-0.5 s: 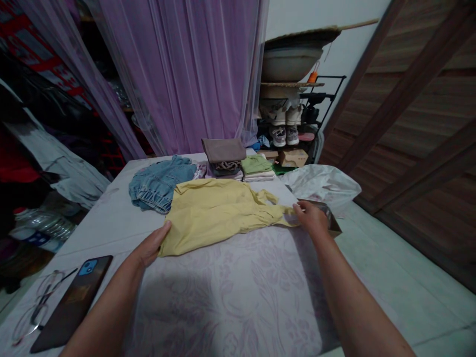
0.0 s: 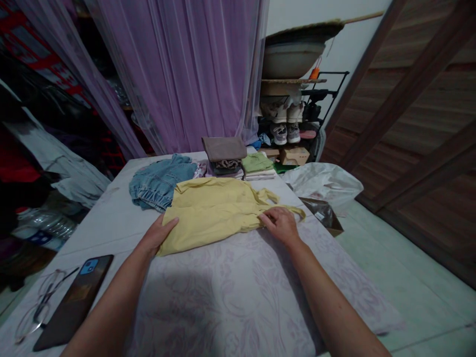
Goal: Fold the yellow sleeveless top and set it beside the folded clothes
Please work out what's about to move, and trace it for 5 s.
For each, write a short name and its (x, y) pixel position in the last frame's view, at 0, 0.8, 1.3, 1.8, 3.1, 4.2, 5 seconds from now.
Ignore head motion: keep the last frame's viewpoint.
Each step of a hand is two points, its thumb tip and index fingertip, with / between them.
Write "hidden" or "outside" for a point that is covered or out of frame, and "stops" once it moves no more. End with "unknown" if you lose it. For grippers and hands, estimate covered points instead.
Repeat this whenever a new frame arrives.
yellow sleeveless top: (219, 212) (213, 209) (216, 206) (209, 218) (212, 224) (215, 231) (210, 235)
left hand: (182, 217)/(179, 211) (180, 225)/(175, 214) (170, 224)/(171, 224) (141, 162)/(142, 168) (206, 230)/(207, 219) (157, 259)/(155, 268) (154, 290)/(160, 294)
right hand: (261, 216)/(262, 216) (261, 203)/(261, 205) (266, 188)/(264, 183) (273, 145)/(273, 138) (267, 205)/(267, 207) (239, 227)/(237, 230) (248, 239)/(245, 237)

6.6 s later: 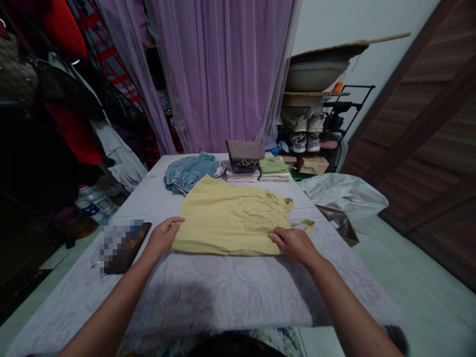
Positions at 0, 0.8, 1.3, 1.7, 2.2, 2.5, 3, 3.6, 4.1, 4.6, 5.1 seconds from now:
yellow sleeveless top: (231, 218) (233, 212) (232, 213) (233, 213) (233, 213) (231, 214) (232, 215) (232, 215) (232, 215) (232, 214) (228, 205)
left hand: (182, 222)/(184, 221) (191, 211)/(188, 207) (189, 210)/(187, 208) (191, 211)/(191, 208) (195, 213)/(193, 214) (193, 203)/(193, 208) (195, 183)/(184, 171) (207, 175)/(206, 163) (209, 178)/(211, 170) (203, 178)/(203, 178) (208, 197)/(207, 195)
right hand: (272, 235)/(277, 241) (246, 217)/(243, 219) (242, 225)/(239, 225) (244, 221)/(242, 221) (244, 222)/(243, 216) (244, 221)/(244, 220) (245, 221)/(243, 221) (245, 221)/(241, 218) (257, 210)/(253, 206) (271, 185)/(272, 187) (261, 196)/(257, 196)

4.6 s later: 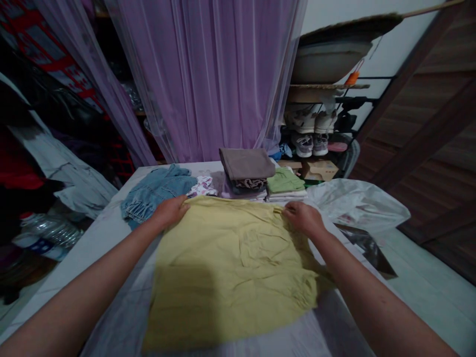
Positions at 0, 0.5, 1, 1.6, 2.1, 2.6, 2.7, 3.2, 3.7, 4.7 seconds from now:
yellow sleeveless top: (234, 263) (227, 253) (229, 262) (235, 273) (230, 280) (228, 252) (227, 254) (228, 250) stops
left hand: (189, 207)/(190, 205) (196, 243)/(196, 234) (186, 285)/(179, 283) outside (195, 305)/(212, 328) (158, 277)/(192, 297) (157, 284)/(189, 286) (180, 278)/(184, 274) (176, 273)/(179, 269) (196, 276)/(188, 256)
right hand: (283, 211)/(284, 212) (274, 234)/(267, 232) (293, 268)/(289, 267) outside/(255, 330) outside (225, 264)/(236, 273) (223, 257)/(231, 263) (273, 259)/(279, 263) (270, 244)/(272, 244) (272, 276)/(267, 253)

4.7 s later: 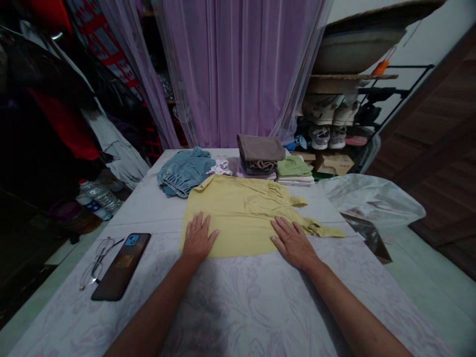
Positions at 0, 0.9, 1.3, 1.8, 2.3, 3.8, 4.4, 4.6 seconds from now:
yellow sleeveless top: (241, 214) (241, 214) (240, 214) (239, 216) (238, 214) (235, 214) stops
left hand: (213, 230)/(207, 216) (202, 218)/(200, 215) (193, 236)/(183, 216) (220, 236)/(219, 221) (209, 231)/(210, 222) (273, 251)/(273, 232) stops
right hand: (273, 236)/(271, 221) (276, 234)/(273, 221) (276, 235)/(273, 222) (249, 242)/(246, 226) (312, 231)/(309, 221) (325, 213)/(324, 207) (306, 201)/(302, 195) (317, 193)/(313, 186)

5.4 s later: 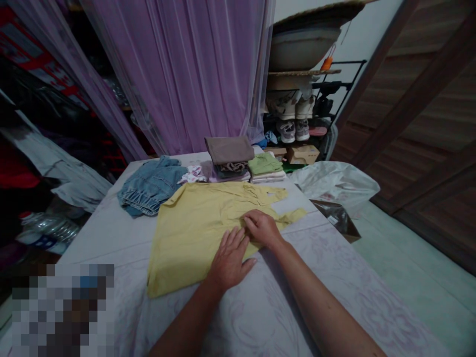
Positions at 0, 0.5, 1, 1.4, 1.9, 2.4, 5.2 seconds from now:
left hand: (255, 260)/(249, 235) (206, 252)/(208, 240) (161, 224)/(160, 221) (164, 220)/(163, 222) (169, 221)/(168, 219) unknown
right hand: (248, 218)/(243, 220) (248, 224)/(243, 223) (244, 214)/(240, 213) (260, 207)/(257, 205) (260, 208)/(257, 207) (263, 206)/(261, 202) (262, 228)/(262, 218)

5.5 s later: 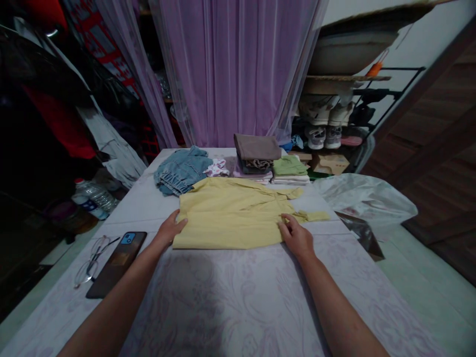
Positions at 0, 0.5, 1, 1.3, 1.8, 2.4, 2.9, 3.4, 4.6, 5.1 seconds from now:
yellow sleeveless top: (234, 212) (235, 215) (238, 216) (247, 227) (245, 226) (241, 227) stops
right hand: (280, 223)/(280, 216) (281, 224)/(280, 218) (287, 227)/(286, 223) (300, 232)/(300, 229) (294, 231)/(294, 228) (286, 199)/(282, 199) (259, 192)/(261, 196) (267, 182)/(269, 185) (269, 187)/(270, 183) (269, 188)/(268, 186)

